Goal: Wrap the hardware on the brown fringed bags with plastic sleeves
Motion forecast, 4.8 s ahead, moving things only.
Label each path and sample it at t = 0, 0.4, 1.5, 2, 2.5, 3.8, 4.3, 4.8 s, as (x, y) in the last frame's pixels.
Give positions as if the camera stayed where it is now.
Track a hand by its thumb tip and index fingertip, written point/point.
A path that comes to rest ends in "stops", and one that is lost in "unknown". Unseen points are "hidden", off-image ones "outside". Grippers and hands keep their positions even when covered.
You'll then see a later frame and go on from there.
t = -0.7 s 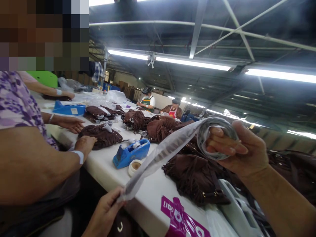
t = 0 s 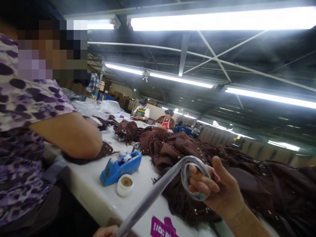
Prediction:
plastic-sleeved bag strap: (189, 174) (166, 195) (146, 195) outside (147, 226) (161, 198) (167, 225) (166, 206)
right hand: (211, 157)/(192, 172) (183, 185)/(167, 188) (140, 223)/(136, 196) outside (142, 203)/outside (172, 172)/(175, 208) (180, 203)/outside (179, 190)/(174, 233)

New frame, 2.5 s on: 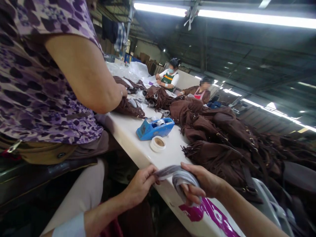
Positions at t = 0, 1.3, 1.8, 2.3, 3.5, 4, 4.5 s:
plastic-sleeved bag strap: (184, 180) (254, 177) (219, 193) (215, 175) (197, 170) (189, 166) (184, 171)
left hand: (160, 177)/(160, 181) (169, 170)/(173, 169) (182, 195)/(183, 201) (208, 167)/(208, 157) (204, 157)/(204, 158) (193, 160)/(194, 157) (195, 156)/(192, 163)
right hand: (180, 162)/(188, 195) (271, 149)/(288, 200) (238, 179)/(222, 217) (233, 166)/(218, 198) (215, 160)/(189, 167) (208, 171)/(202, 157) (195, 168)/(190, 154)

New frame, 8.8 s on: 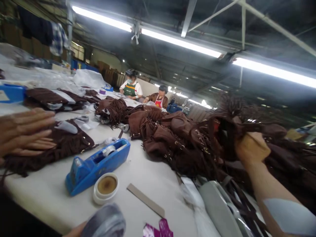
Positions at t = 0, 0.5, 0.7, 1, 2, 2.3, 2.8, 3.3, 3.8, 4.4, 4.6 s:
plastic-sleeved bag strap: hidden hidden hidden hidden (147, 233) (152, 234) (152, 234) outside (160, 231) (165, 231) (166, 229)
tan cardboard strip: (146, 200) (140, 194) (143, 193) (153, 195) (141, 194) (143, 197) (141, 196) (139, 191) (151, 183) (151, 183) (150, 186)
right hand: (240, 140)/(239, 139) (151, 214)/(147, 210) (155, 208)/(149, 209) (152, 211)/(146, 204) (154, 213)/(150, 222) (153, 206)/(147, 210) (153, 209)/(149, 207) (153, 207)/(150, 206) (165, 202)/(159, 205) (160, 199)/(162, 204) (163, 203)/(160, 206)

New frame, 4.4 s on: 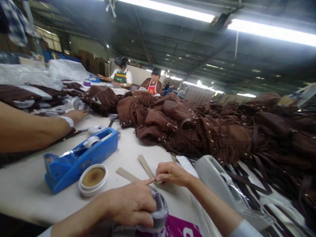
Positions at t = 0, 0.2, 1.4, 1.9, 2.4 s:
tan cardboard strip: (147, 168) (145, 170) (139, 182) (139, 182) (146, 171)
tan cardboard strip: (130, 176) (130, 177) (123, 175) (123, 175) (129, 180)
left hand: (153, 228)/(141, 219) (154, 228)/(141, 217) (153, 231)/(141, 221) (153, 230)/(142, 225) (158, 235)/(144, 228)
right hand: (154, 181)/(156, 185) (156, 184)/(153, 188) (161, 183)/(160, 183) (161, 185)/(158, 185) (161, 183)/(158, 188)

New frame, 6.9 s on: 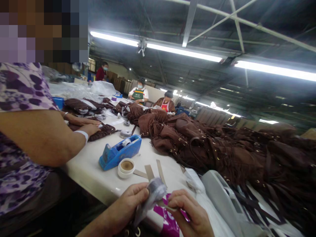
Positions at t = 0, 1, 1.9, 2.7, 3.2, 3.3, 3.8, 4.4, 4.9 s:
plastic-sleeved bag strap: (153, 195) (161, 203) (153, 204) (154, 194) (152, 196) (153, 194) (152, 191) (150, 191) (149, 201)
tan cardboard strip: (152, 180) (171, 197) (166, 186) (161, 186) (158, 182) (158, 181) hidden hidden hidden
right hand: (172, 205)/(171, 214) (172, 209)/(172, 210) (164, 192)/(167, 194) (160, 188)/(162, 192) (158, 186)/(160, 191) (156, 185)/(159, 190) (155, 183)/(153, 189) (157, 186)/(150, 191) (158, 202)/(150, 202)

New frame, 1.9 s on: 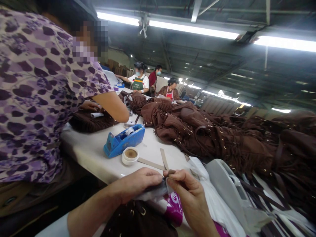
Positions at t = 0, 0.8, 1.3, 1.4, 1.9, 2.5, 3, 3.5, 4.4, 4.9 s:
plastic-sleeved bag strap: (156, 191) (157, 182) (156, 183) (156, 181) (155, 179) (153, 179) (152, 188) (153, 190) hidden hidden
tan cardboard strip: (169, 174) (164, 174) (161, 171) (161, 169) hidden hidden hidden hidden hidden hidden
left hand: (168, 181)/(169, 190) (165, 176)/(165, 182) (161, 178)/(163, 184) (162, 179)/(163, 184) (157, 179)/(159, 183) (156, 177)/(155, 182) (154, 190)/(166, 185) (156, 186)/(164, 181) unknown
right hand: (168, 180)/(170, 182) (163, 176)/(165, 180) (161, 173)/(163, 178) (160, 173)/(162, 177) (158, 171)/(156, 177) (160, 174)/(153, 178) (161, 189)/(153, 190) (162, 193)/(151, 186) (180, 179)/(178, 171) (243, 183)/(244, 184)

